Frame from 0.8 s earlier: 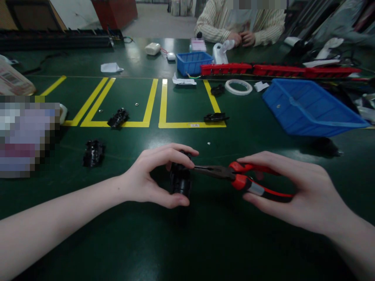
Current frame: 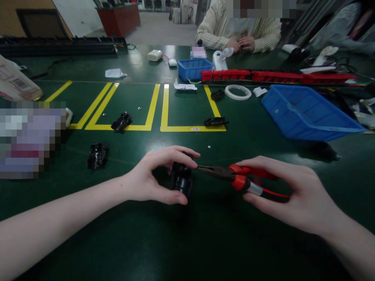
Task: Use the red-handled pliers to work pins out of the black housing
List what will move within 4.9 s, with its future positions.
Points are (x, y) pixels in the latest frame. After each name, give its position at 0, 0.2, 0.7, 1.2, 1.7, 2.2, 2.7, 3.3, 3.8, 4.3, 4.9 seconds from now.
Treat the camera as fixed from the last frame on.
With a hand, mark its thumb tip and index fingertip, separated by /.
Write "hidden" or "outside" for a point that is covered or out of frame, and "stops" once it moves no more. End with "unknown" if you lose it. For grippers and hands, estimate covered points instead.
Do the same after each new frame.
red-handled needle-nose pliers: (238, 177) (237, 178) (239, 180) (225, 177) (229, 169) (223, 168) (225, 170) (221, 168) (215, 180) (225, 194) (210, 148)
black plastic housing: (181, 179) (181, 178) (182, 175) (179, 161) (177, 163) (174, 175) (176, 173) (177, 169) (176, 169) (172, 168) (176, 166)
left hand: (186, 205)/(197, 168) (187, 202)/(197, 168) (186, 200)/(200, 150) (178, 157)/(195, 141) (180, 152)/(190, 146) (166, 172)/(174, 167) (159, 197)/(160, 196) (169, 170)/(169, 168) (165, 169)/(172, 166) (176, 184)/(181, 155) (180, 173)/(177, 156)
right hand: (243, 190)/(237, 166) (240, 192)/(237, 167) (245, 190)/(243, 167) (230, 189)/(230, 164) (231, 179)/(240, 155) (228, 179)/(236, 154) (229, 178)/(235, 158) (224, 179)/(228, 156) (219, 189)/(214, 165) (225, 186)/(215, 178) (208, 149)/(207, 143)

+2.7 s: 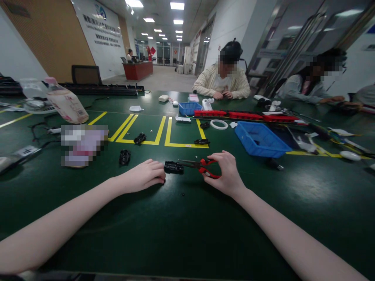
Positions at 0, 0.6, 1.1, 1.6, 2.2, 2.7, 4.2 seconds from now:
red-handled needle-nose pliers: (202, 166) (200, 165) (197, 173) (202, 181) (196, 157) (196, 160) (201, 159)
black plastic housing: (173, 168) (174, 167) (174, 166) (171, 166) (174, 166) (180, 168) (182, 166)
left hand: (163, 181)/(162, 183) (169, 166)/(169, 167) (167, 165)/(171, 165) (173, 176)/(177, 159) (176, 170)/(175, 160) (182, 173)/(177, 163) (189, 170)/(184, 166)
right hand: (205, 172)/(206, 158) (202, 173)/(203, 158) (200, 180)/(196, 163) (203, 178)/(196, 170) (195, 157)/(194, 153) (196, 159)/(192, 156) (202, 159)/(199, 156)

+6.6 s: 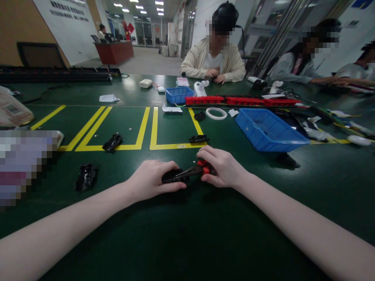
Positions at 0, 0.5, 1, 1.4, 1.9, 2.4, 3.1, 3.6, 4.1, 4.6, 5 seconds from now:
left hand: (184, 185)/(178, 174) (185, 186)/(177, 175) (186, 185)/(177, 176) (186, 186)/(177, 174) (186, 190)/(177, 174) (186, 192)/(177, 175) (185, 189)/(175, 175) (185, 188)/(176, 174) (185, 187)/(176, 173) stops
right hand: (198, 178)/(198, 162) (200, 160)/(201, 164) (204, 159)/(199, 159) (205, 161)/(201, 163) (205, 160)/(202, 162) (203, 161)/(201, 164) (203, 157)/(203, 160) (201, 160)/(200, 161) stops

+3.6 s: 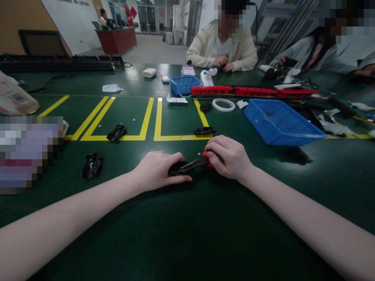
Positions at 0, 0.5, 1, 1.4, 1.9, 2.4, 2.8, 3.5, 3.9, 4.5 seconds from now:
left hand: (190, 180)/(180, 166) (190, 179)/(180, 165) (188, 177)/(180, 163) (188, 176)/(180, 162) (189, 176)/(180, 163) (189, 176)/(179, 163) (187, 175)/(179, 162) (192, 185)/(181, 170) (191, 188)/(181, 174) (190, 182)/(181, 168)

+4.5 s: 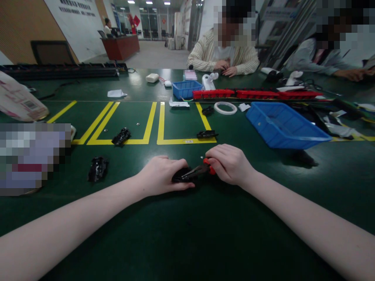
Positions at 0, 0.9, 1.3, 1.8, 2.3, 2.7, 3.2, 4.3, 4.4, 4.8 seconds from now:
black plastic housing: (184, 175) (183, 171) (184, 170) (184, 169) (184, 169) (184, 170) (184, 168) stops
left hand: (193, 186)/(184, 172) (188, 178)/(187, 166) (189, 177)/(186, 163) (189, 176)/(186, 164) (188, 178)/(187, 163) (187, 178)/(187, 163) (187, 177)/(187, 163) (187, 175)/(186, 162) stops
right hand: (207, 159)/(206, 160) (210, 153)/(210, 157) (209, 153)/(210, 158) (210, 152)/(210, 157) (209, 154)/(209, 156) (209, 155)/(211, 157) (211, 153)/(212, 157) (212, 153)/(212, 157) stops

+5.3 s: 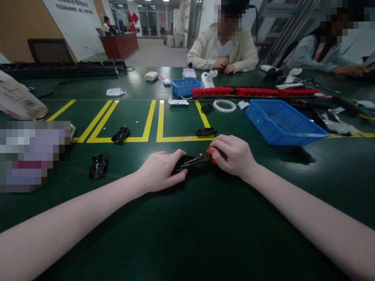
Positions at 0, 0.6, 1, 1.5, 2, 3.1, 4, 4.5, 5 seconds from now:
black plastic housing: (182, 163) (181, 158) (182, 159) (183, 160) (183, 160) (182, 163) (186, 174) (181, 175) (184, 173)
left hand: (187, 171)/(186, 158) (184, 164)/(181, 153) (185, 165)/(181, 154) (186, 166)/(182, 154) (186, 165)/(181, 156) (188, 168)/(187, 150) (189, 180)/(192, 166) (184, 184)/(193, 164) (190, 185)/(191, 165)
right hand: (211, 149)/(211, 152) (206, 150)/(209, 153) (208, 148)/(211, 150) (206, 150)/(210, 155) (204, 155)/(211, 155) (202, 154)/(210, 158) (204, 158)/(209, 166) (205, 162)/(209, 156) (204, 161)/(208, 157)

